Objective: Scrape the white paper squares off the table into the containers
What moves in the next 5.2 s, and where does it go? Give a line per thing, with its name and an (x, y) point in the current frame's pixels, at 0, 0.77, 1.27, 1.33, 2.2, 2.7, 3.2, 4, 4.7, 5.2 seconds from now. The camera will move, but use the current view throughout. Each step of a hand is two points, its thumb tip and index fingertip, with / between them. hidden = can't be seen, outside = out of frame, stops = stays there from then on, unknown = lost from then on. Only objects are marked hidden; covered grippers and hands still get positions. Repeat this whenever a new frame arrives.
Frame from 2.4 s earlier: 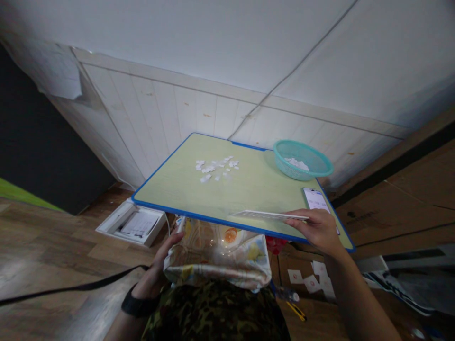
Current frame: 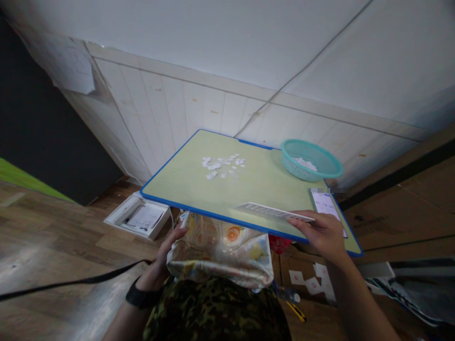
white slotted plastic scraper: (274, 212) (262, 190) (267, 200) (269, 202) (264, 210) (256, 209) (266, 223) (255, 192) (255, 210) (258, 206)
right hand: (292, 221)/(287, 219) (278, 198)/(273, 195) (283, 207)/(279, 205) (284, 207)/(279, 206) (281, 218)/(274, 216) (274, 216)/(265, 212) (282, 230)/(273, 227) (271, 199)/(267, 198) (271, 215)/(267, 215) (273, 212)/(269, 211)

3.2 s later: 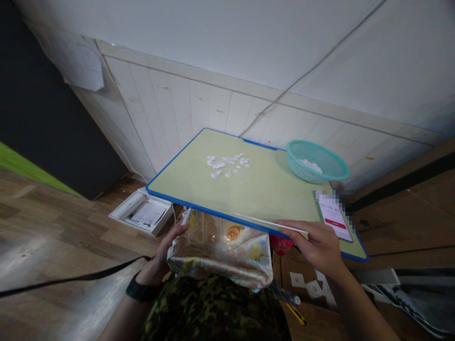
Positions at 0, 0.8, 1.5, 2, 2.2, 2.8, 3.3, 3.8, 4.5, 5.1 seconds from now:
white slotted plastic scraper: (270, 224) (260, 192) (259, 210) (262, 206) (258, 187) (256, 183) (256, 185) (253, 193) (254, 204) (243, 196)
patterned rectangular container: (220, 247) (218, 247) (216, 247) (217, 247) (215, 246) (214, 247) (215, 246) (214, 246) stops
right hand: (287, 231)/(278, 228) (276, 200)/(272, 198) (276, 216)/(271, 215) (278, 212)/(273, 211) (272, 196)/(269, 193) (272, 191)/(268, 188) (268, 193)/(265, 189) (268, 200)/(263, 198) (270, 209)/(266, 208) (259, 200)/(253, 198)

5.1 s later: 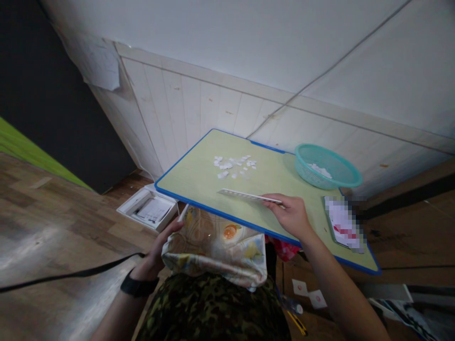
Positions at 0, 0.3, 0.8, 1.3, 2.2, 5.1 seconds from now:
white slotted plastic scraper: (250, 197) (252, 212) (264, 200) (275, 181) (272, 184) (281, 207)
right hand: (266, 202)/(260, 200) (272, 215)/(263, 213) (282, 207)/(278, 205) (287, 187)/(284, 184) (284, 188)/(282, 185) (296, 212)/(292, 210)

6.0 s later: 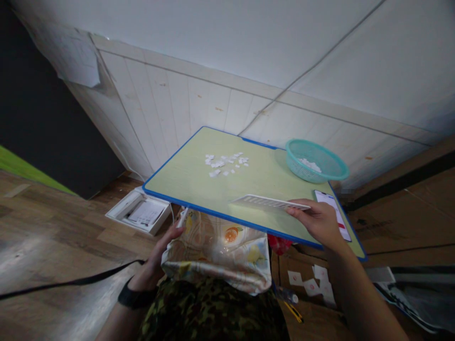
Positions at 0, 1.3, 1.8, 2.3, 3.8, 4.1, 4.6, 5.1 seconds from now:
white slotted plastic scraper: (271, 203) (266, 203) (254, 198) (254, 201) (270, 198) (274, 201) (270, 201) (262, 192)
right hand: (286, 210)/(283, 207) (281, 210)/(277, 206) (270, 204)/(266, 202) (270, 208)/(266, 206) (285, 205)/(281, 202) (290, 209)/(286, 205) (287, 209)/(283, 206) (277, 198)/(274, 196)

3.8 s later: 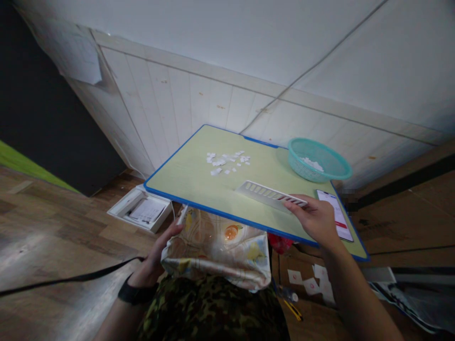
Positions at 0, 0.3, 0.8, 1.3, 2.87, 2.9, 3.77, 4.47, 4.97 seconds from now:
white slotted plastic scraper: (272, 196) (276, 200) (272, 199) (263, 190) (265, 186) (263, 186) (264, 207) (267, 212) (261, 175)
right hand: (287, 204)/(283, 200) (292, 208)/(288, 204) (289, 208)/(285, 205) (279, 197)/(275, 194) (281, 196)/(277, 192) (279, 196)/(276, 192) (279, 214)/(275, 212) (284, 217)/(280, 215) (276, 181)/(273, 179)

